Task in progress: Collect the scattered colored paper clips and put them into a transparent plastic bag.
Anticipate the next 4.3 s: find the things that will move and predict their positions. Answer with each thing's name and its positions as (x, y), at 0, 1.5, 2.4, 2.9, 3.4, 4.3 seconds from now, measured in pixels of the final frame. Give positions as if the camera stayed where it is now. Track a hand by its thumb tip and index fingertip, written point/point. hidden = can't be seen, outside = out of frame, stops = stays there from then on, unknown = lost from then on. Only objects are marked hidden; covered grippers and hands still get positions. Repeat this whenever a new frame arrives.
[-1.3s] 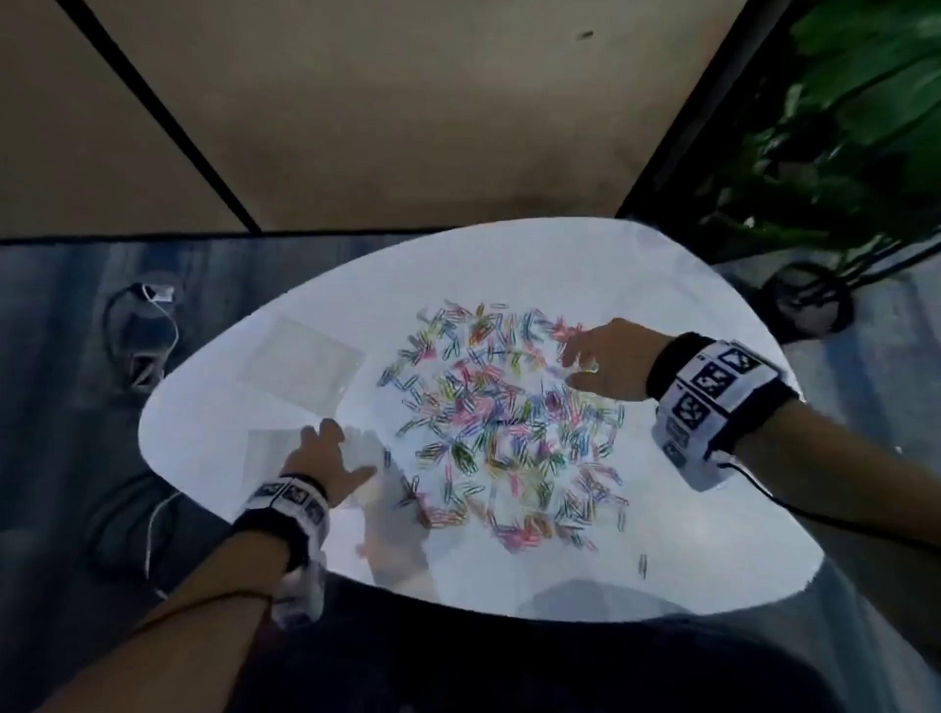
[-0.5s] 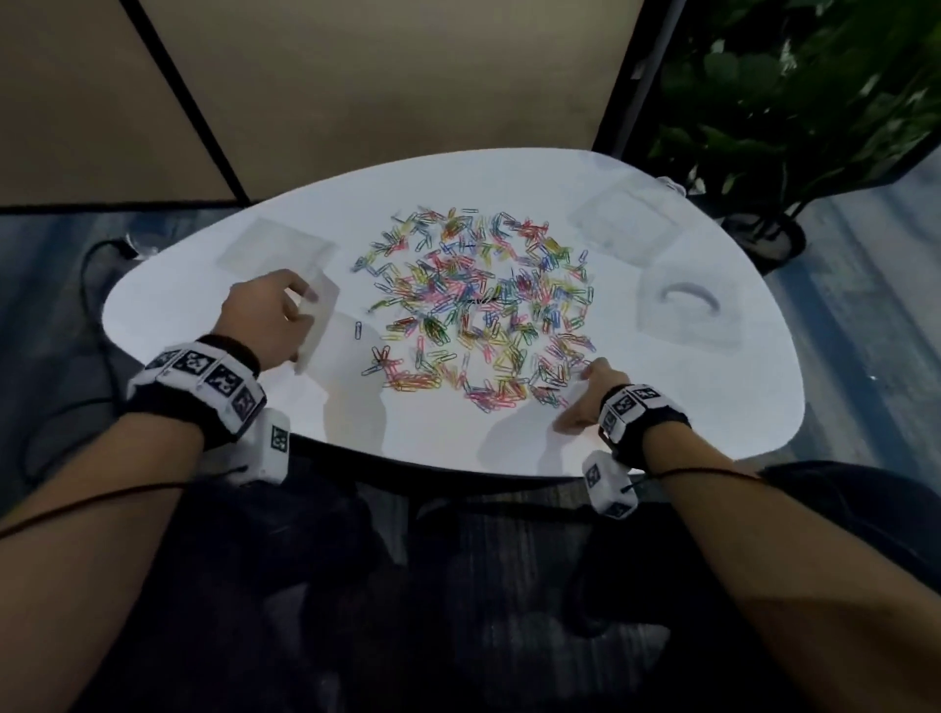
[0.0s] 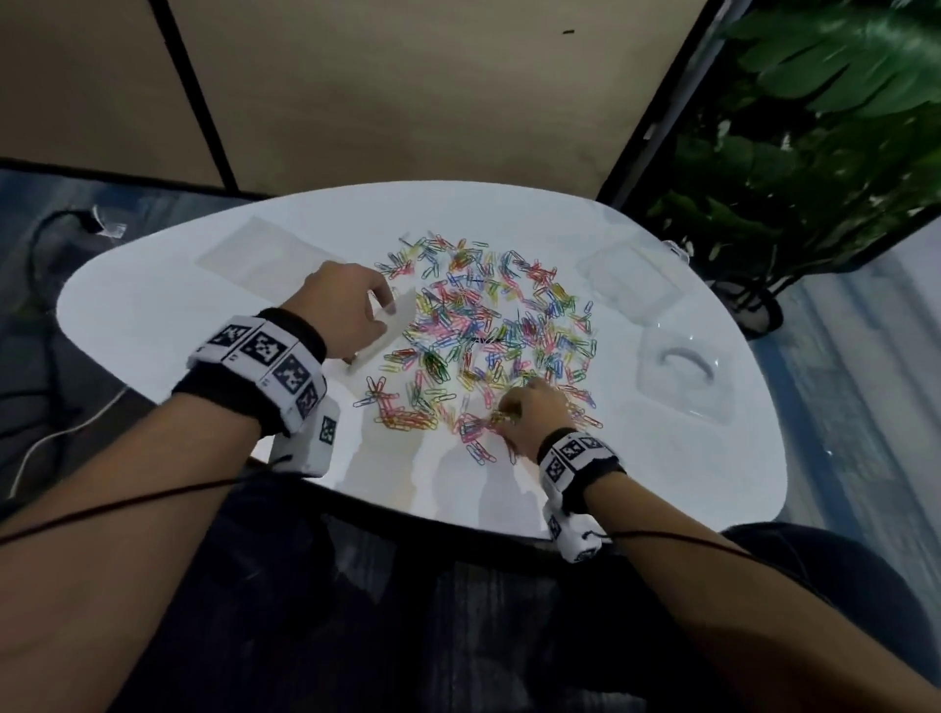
small transparent plastic bag: (382, 331) (469, 331) (459, 330) (482, 324) (488, 348) (489, 325)
pinch of colored paper clips: (504, 416) (477, 301) hidden hidden hidden hidden
pinch of colored paper clips: hidden hidden hidden (555, 323) (513, 307) hidden
left hand: (381, 320)/(390, 313) (466, 284)/(478, 290) (451, 276)/(464, 283) (469, 283)/(484, 274) (500, 284)/(514, 281) (473, 273)/(492, 276)
right hand: (497, 421)/(504, 408) (499, 310)/(474, 309) (522, 386)/(517, 361) (555, 321)/(557, 322) (512, 321)/(511, 308) (554, 371)/(559, 350)

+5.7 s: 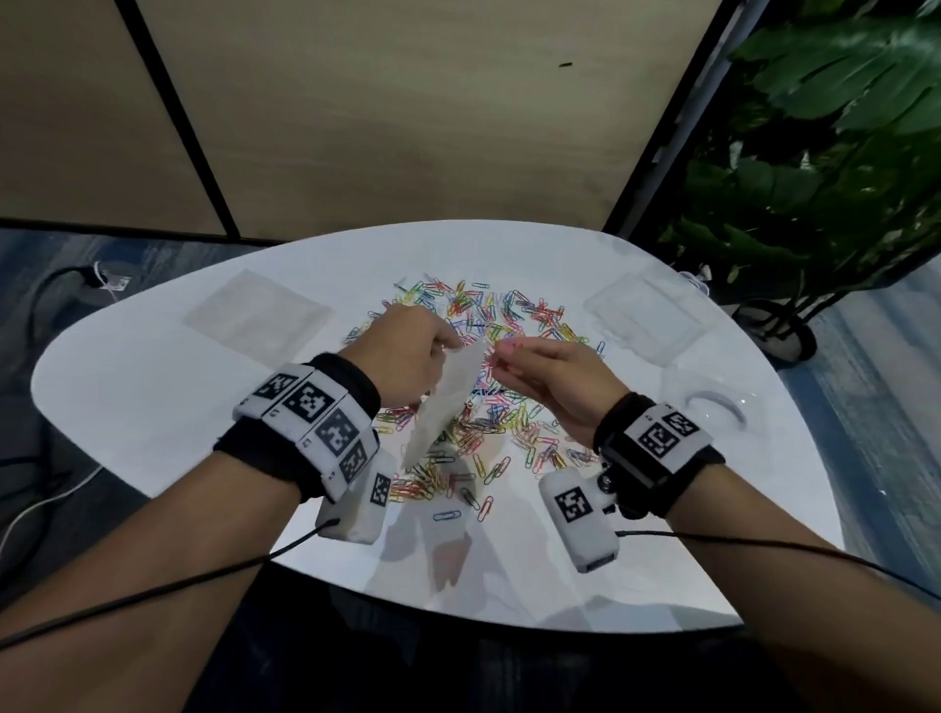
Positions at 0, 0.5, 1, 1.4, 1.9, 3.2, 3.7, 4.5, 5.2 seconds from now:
small transparent plastic bag: (445, 400) (452, 438) (461, 395) (448, 388) (451, 393) (462, 396) (453, 395) (437, 396) (467, 425)
pinch of colored paper clips: (497, 350) (479, 380) hidden hidden hidden hidden hidden hidden hidden
left hand: (434, 343)/(458, 337) (468, 362)/(490, 361) (438, 343)/(459, 335) (433, 341)/(454, 329) (438, 344)/(458, 334) (449, 343)/(469, 335) (436, 341)/(459, 336) (422, 338)/(447, 333) (461, 347)/(482, 344)
right hand: (504, 353)/(496, 353) (480, 385)/(473, 383) (557, 398)/(554, 384) (521, 469)/(540, 411) (544, 433)/(531, 434) (560, 391)/(550, 374) (534, 494)/(542, 447) (531, 422)/(517, 428) (489, 383)/(480, 364)

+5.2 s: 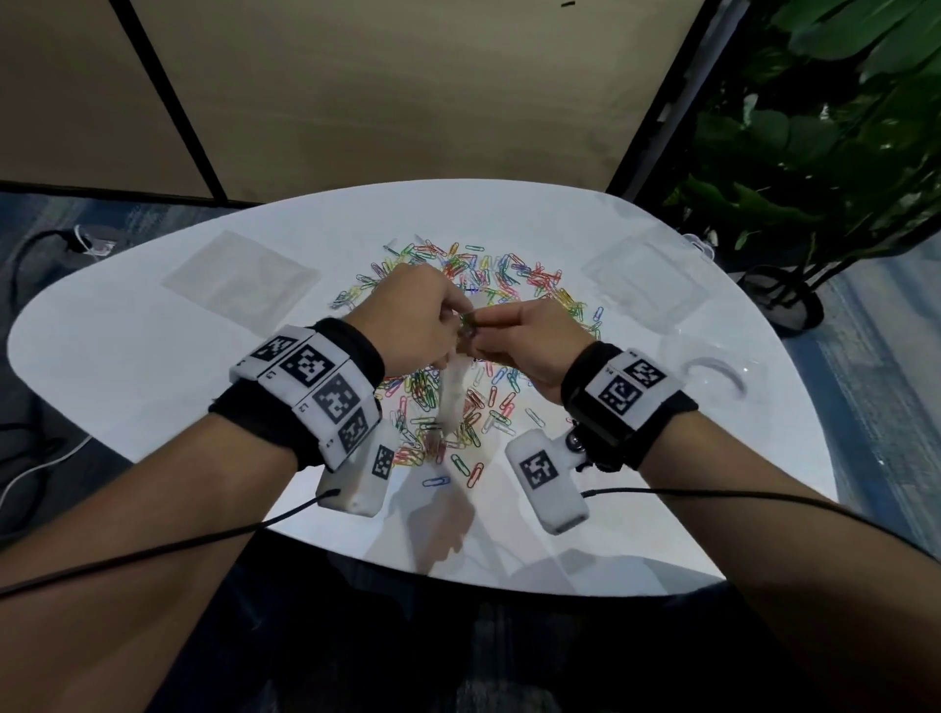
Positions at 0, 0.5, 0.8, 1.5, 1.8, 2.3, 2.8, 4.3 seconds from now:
small transparent plastic bag: (453, 390) (446, 346) (417, 341) (398, 341) (412, 347) (426, 373) (434, 363) (298, 359)
left hand: (446, 308)/(469, 305) (419, 288)/(444, 280) (399, 279)/(424, 271) (379, 284)/(407, 277) (386, 288)/(411, 283) (416, 297)/(444, 301) (413, 296)/(438, 291) (270, 321)/(297, 310)
right hand: (477, 347)/(468, 327) (535, 337)/(521, 324) (539, 452)/(553, 404) (490, 381)/(478, 386) (491, 332)/(492, 338) (443, 321)/(443, 308) (466, 326)/(443, 314) (338, 317)/(335, 308)

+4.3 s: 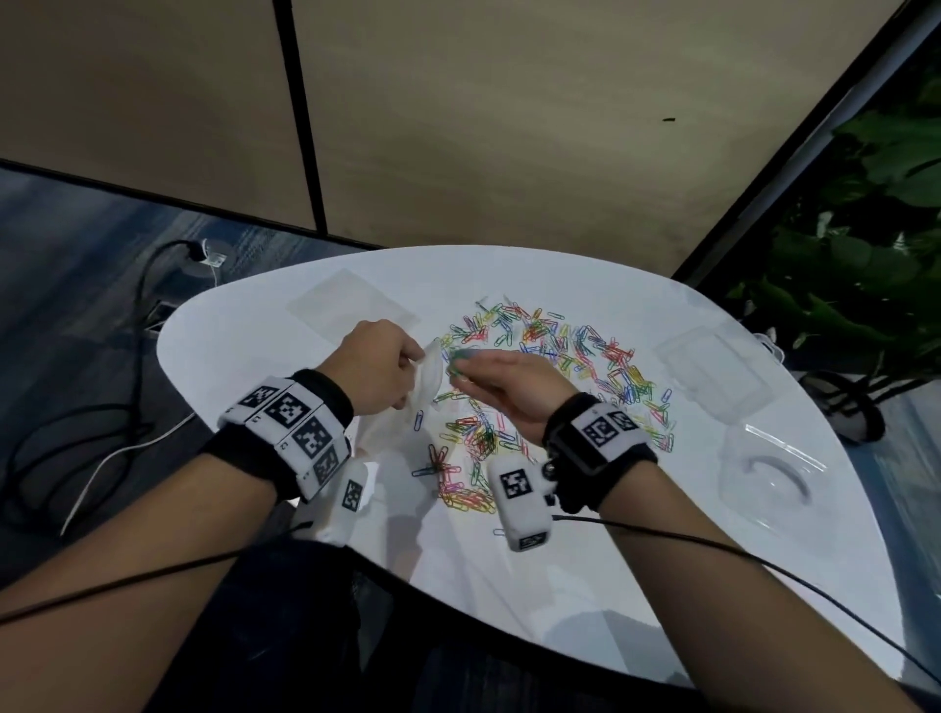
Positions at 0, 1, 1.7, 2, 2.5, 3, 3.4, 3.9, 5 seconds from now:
small transparent plastic bag: (412, 397) (388, 378) (387, 379) (396, 386) (396, 400) (398, 379) (397, 381) (408, 390) (436, 439)
left hand: (399, 361)/(417, 354) (357, 336)/(382, 330) (366, 342)/(390, 335) (379, 351)/(401, 346) (388, 351)/(414, 355) (377, 345)/(399, 339) (375, 346)/(398, 339) (394, 352)/(414, 344) (456, 379)/(472, 384)
right hand: (463, 369)/(460, 361) (464, 351)/(448, 351) (480, 499)/(457, 484) (485, 435)/(477, 446) (420, 378)/(418, 366) (462, 352)/(445, 344) (447, 520)/(430, 471) (504, 506)/(489, 498) (466, 400)/(457, 388)

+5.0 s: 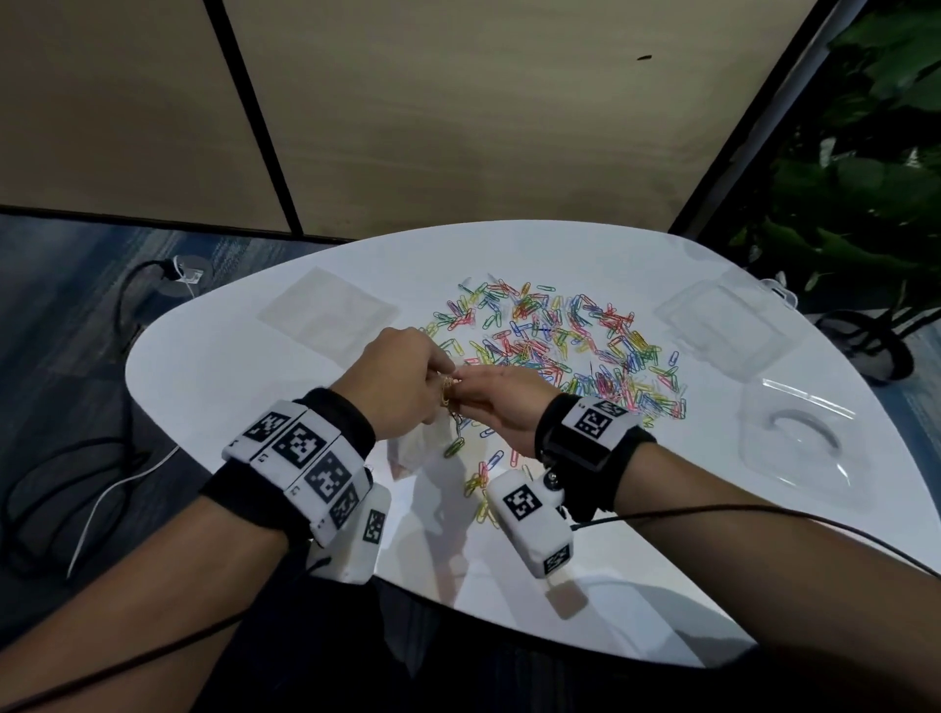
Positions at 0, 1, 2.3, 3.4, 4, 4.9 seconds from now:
small transparent plastic bag: (422, 440) (417, 409) (411, 414) (403, 410) (376, 404) (391, 407)
left hand: (435, 372)/(455, 375) (397, 373)/(417, 351) (391, 361)/(411, 355) (370, 367)/(398, 359) (325, 364)/(348, 353) (346, 363)/(375, 357)
right hand: (451, 392)/(440, 381) (571, 527)/(584, 428) (546, 406)/(546, 399) (484, 443)/(479, 434) (482, 501)/(449, 470) (494, 373)/(492, 362)

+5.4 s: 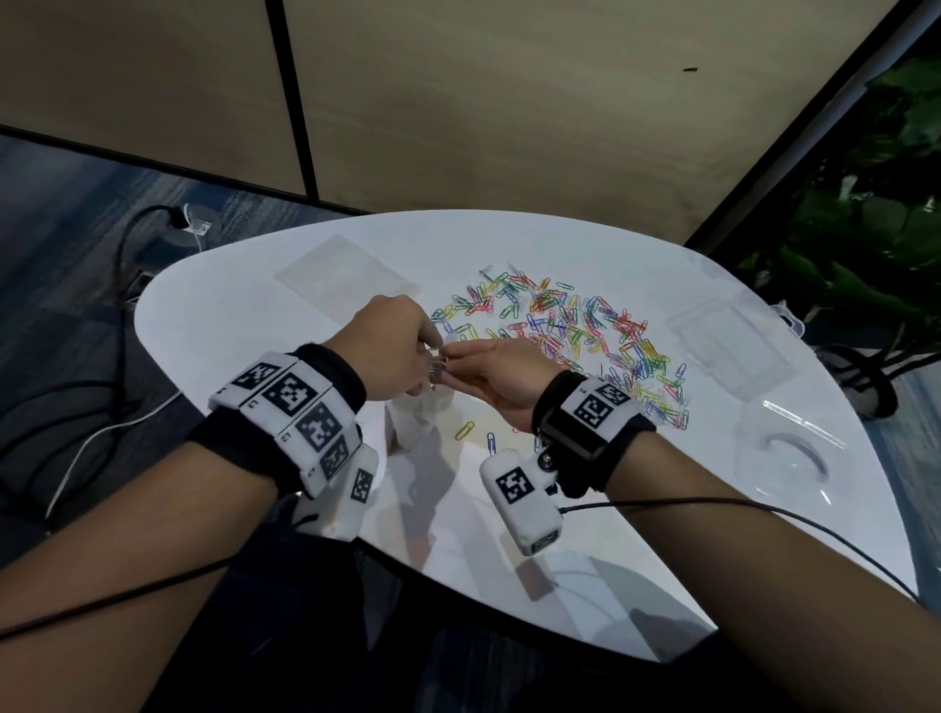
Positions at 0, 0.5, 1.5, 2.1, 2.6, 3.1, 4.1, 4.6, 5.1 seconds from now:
small transparent plastic bag: (418, 404) (386, 374) (454, 411) (422, 427) (315, 340) (254, 341) (437, 380) (480, 390) (490, 414)
pinch of colored paper clips: hidden hidden hidden hidden hidden hidden (550, 405) (535, 347) (522, 356)
left hand: (417, 347)/(439, 356) (335, 325)/(363, 322) (431, 380)/(454, 373) (428, 365)/(457, 373) (250, 295)/(285, 285) (217, 302)/(251, 289) (431, 340)/(451, 336) (471, 356)/(493, 351) (501, 356)/(513, 362)
right hand: (447, 366)/(441, 357) (472, 324)/(456, 322) (523, 385)/(523, 382) (451, 392)/(451, 380) (431, 292)/(397, 284) (324, 426)/(311, 383) (566, 405)/(558, 415) (543, 332)/(527, 332) (511, 378)/(503, 370)

